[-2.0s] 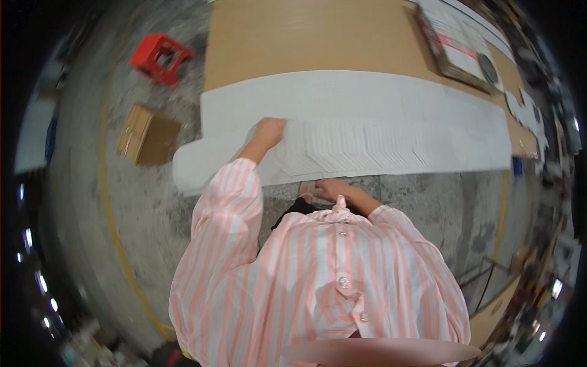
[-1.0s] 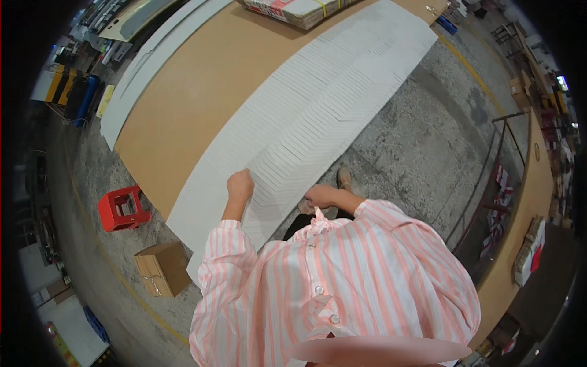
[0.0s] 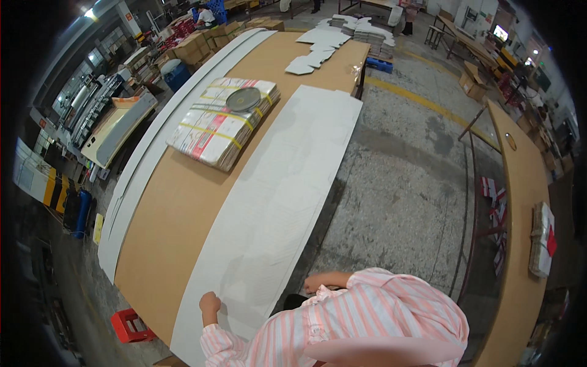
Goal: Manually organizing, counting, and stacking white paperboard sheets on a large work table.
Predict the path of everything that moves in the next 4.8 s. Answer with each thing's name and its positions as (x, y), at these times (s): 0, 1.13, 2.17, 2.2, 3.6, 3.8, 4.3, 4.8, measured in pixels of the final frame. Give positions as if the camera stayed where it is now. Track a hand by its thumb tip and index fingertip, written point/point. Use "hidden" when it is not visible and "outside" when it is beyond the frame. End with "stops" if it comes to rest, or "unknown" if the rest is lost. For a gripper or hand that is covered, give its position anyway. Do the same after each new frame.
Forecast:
stack of white die-cut paperboard sheets: (320, 50) (320, 50) (312, 58) (312, 58) (320, 56) (321, 56) (321, 50) (321, 42)
left hand: (216, 299)/(216, 298) (355, 111)/(355, 110) (282, 94)/(281, 96) (282, 94)/(281, 96) (291, 83)/(286, 86) (286, 82)/(286, 92) (300, 74)/(298, 78) (342, 23)/(339, 22)
right hand: (309, 294)/(310, 292) (427, 202)/(427, 204) (357, 52)/(355, 54) (354, 50)/(352, 51) (345, 46)/(344, 47) (345, 45)/(345, 47) (341, 38)/(340, 39) (339, 37)/(337, 37)

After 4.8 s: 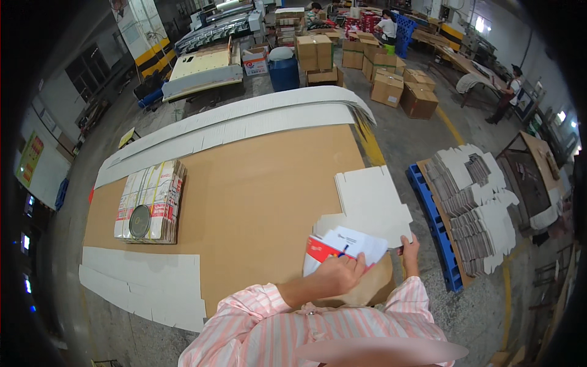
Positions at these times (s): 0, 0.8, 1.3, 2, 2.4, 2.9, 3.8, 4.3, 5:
stack of white die-cut paperboard sheets: (353, 225) (336, 247) (333, 270) (331, 281) (327, 275) (339, 275) (353, 275) (330, 277) (332, 274)
left hand: (354, 269)/(355, 258) (273, 252)/(268, 249) (220, 266)/(226, 264) (222, 267)/(224, 265) (226, 262)/(222, 259) (340, 223)/(336, 218) (353, 268)/(351, 253) (309, 257)/(303, 242) (286, 265)/(280, 255)
right hand: (404, 238)/(405, 232) (371, 227)/(381, 211) (409, 263)/(414, 255) (398, 295)/(405, 290) (403, 249)/(415, 246) (397, 232)/(397, 231) (409, 293)/(417, 282) (418, 301)/(425, 287) (421, 289)/(423, 279)

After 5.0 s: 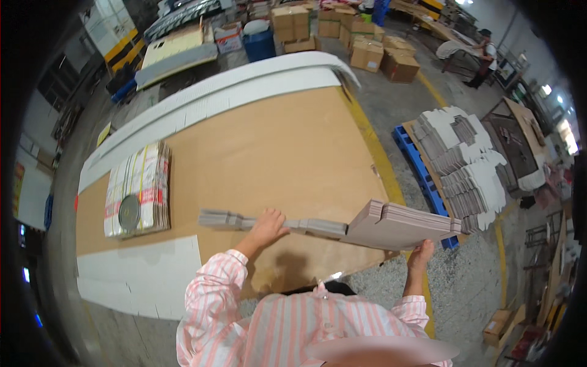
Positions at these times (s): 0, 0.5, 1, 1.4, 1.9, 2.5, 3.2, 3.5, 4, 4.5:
stack of white die-cut paperboard sheets: (344, 230) (348, 233) (311, 327) (263, 345) (195, 332) (176, 298) (183, 292) (182, 290) (164, 277) (152, 286)
left hand: (289, 231)/(281, 221) (295, 234)/(286, 224) (266, 328)/(257, 315) (224, 356)/(217, 348) (170, 340)/(168, 337) (149, 302)/(150, 302) (158, 293)/(160, 294) (161, 292)/(161, 291) (160, 292)/(163, 282) (128, 302)/(121, 297)
right hand: (429, 240)/(428, 230) (433, 243)/(429, 236) (399, 317)/(396, 310) (363, 319)/(363, 310) (247, 297)/(259, 292) (220, 255)/(232, 258) (226, 249)/(241, 255) (224, 249)/(241, 245) (125, 283)/(129, 276) (127, 285)/(130, 281)

